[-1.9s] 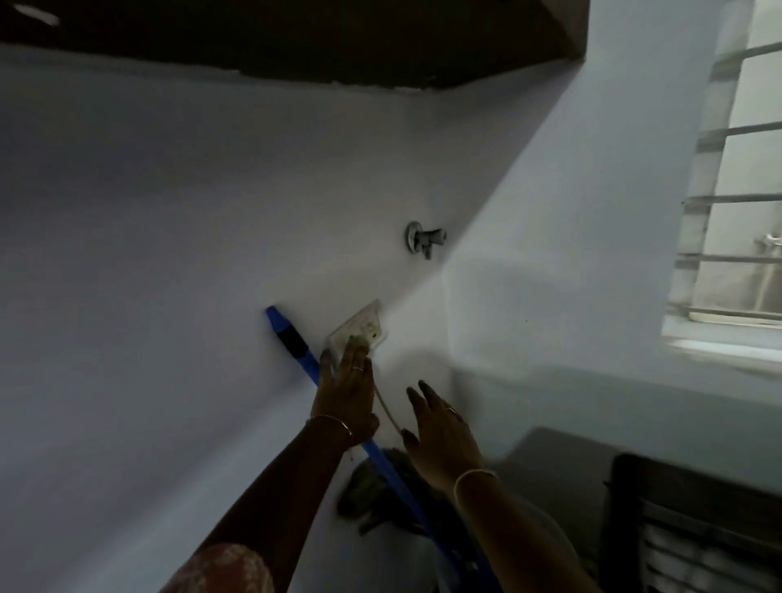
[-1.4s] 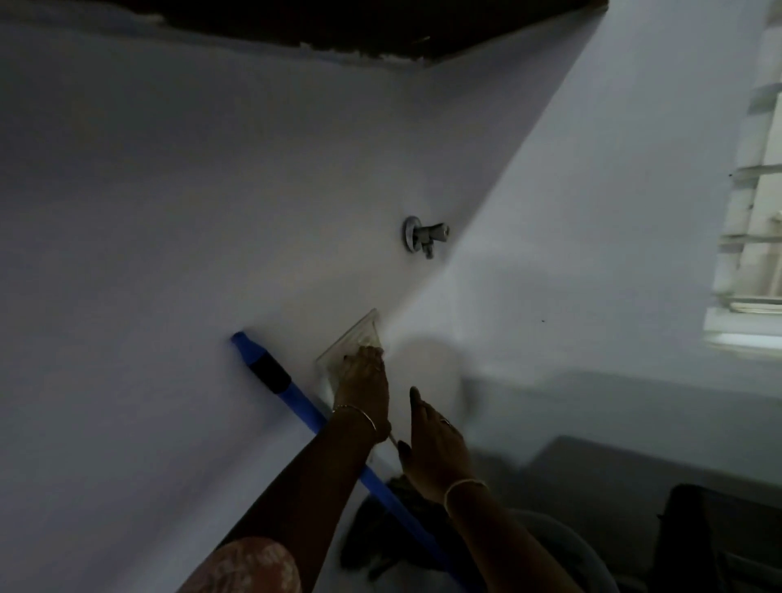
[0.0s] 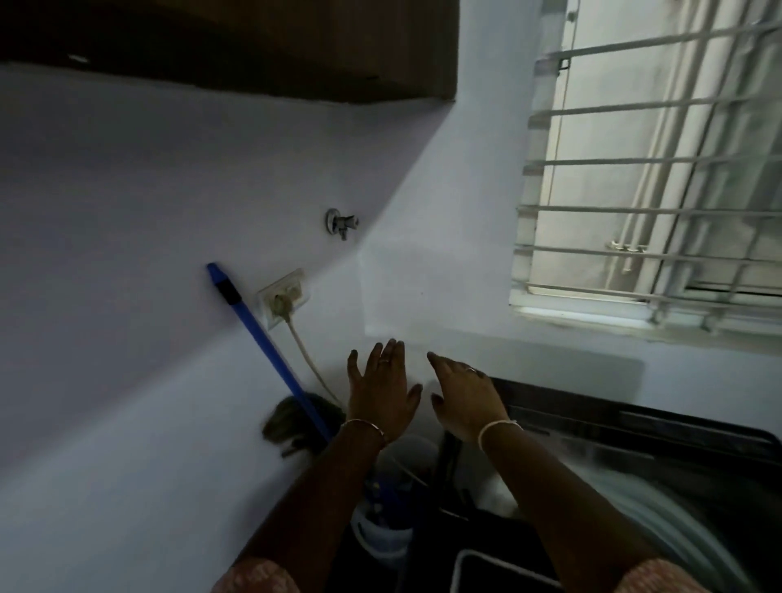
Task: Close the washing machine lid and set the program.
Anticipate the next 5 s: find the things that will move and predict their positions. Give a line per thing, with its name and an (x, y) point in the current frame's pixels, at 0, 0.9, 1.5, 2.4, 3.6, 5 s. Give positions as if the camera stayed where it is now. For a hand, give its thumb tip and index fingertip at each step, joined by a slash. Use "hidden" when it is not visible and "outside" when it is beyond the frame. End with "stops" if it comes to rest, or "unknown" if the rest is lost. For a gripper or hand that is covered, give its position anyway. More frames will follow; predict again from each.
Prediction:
left hand: (420, 378)/(397, 337) outside/(560, 576) outside outside outside outside
right hand: (431, 392)/(431, 345) outside outside outside outside outside

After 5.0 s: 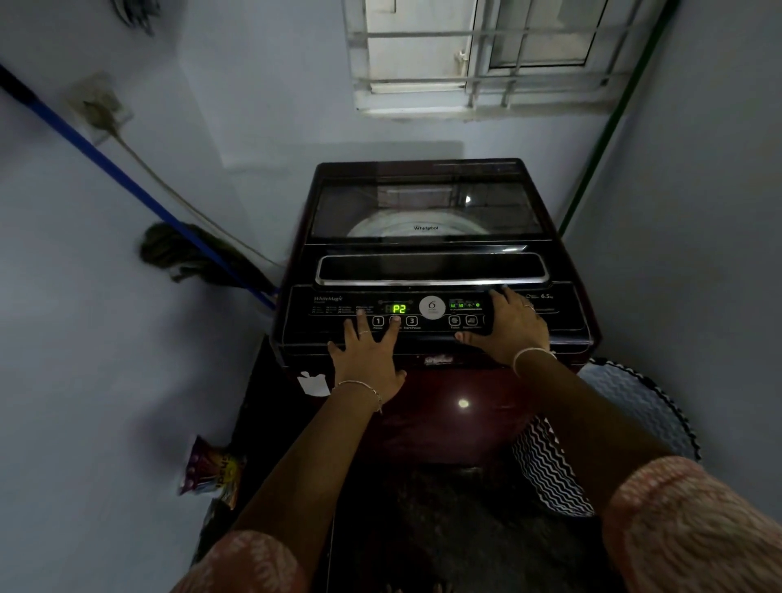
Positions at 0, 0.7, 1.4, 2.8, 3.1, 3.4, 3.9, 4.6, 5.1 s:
left hand: (406, 370)/(394, 311) (408, 374)/(395, 312) (412, 377)/(400, 313) (409, 377)/(410, 312) (425, 371)/(417, 310) (454, 359)/(452, 313) (457, 357)/(457, 309) (457, 351)/(455, 306) (450, 349)/(455, 305)
right hand: (455, 336)/(491, 288) (472, 332)/(511, 290) (471, 332)/(511, 290) (472, 332)/(512, 290) (473, 332)/(509, 292) (487, 347)/(507, 302) (521, 355)/(507, 303) stops

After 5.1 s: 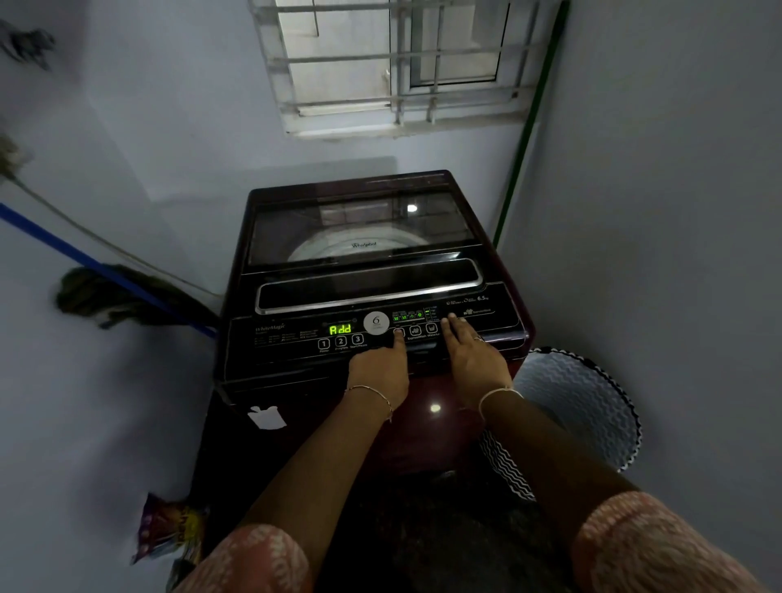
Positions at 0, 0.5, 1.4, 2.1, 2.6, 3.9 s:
left hand: (398, 362)/(397, 318) (403, 375)/(399, 320) (392, 370)/(389, 322) (389, 375)/(383, 329) (391, 377)/(383, 328) (388, 383)/(372, 330)
right hand: (463, 359)/(446, 308) (461, 365)/(446, 309) (457, 365)/(444, 311) (455, 366)/(442, 315) (451, 365)/(434, 317) (435, 376)/(438, 314)

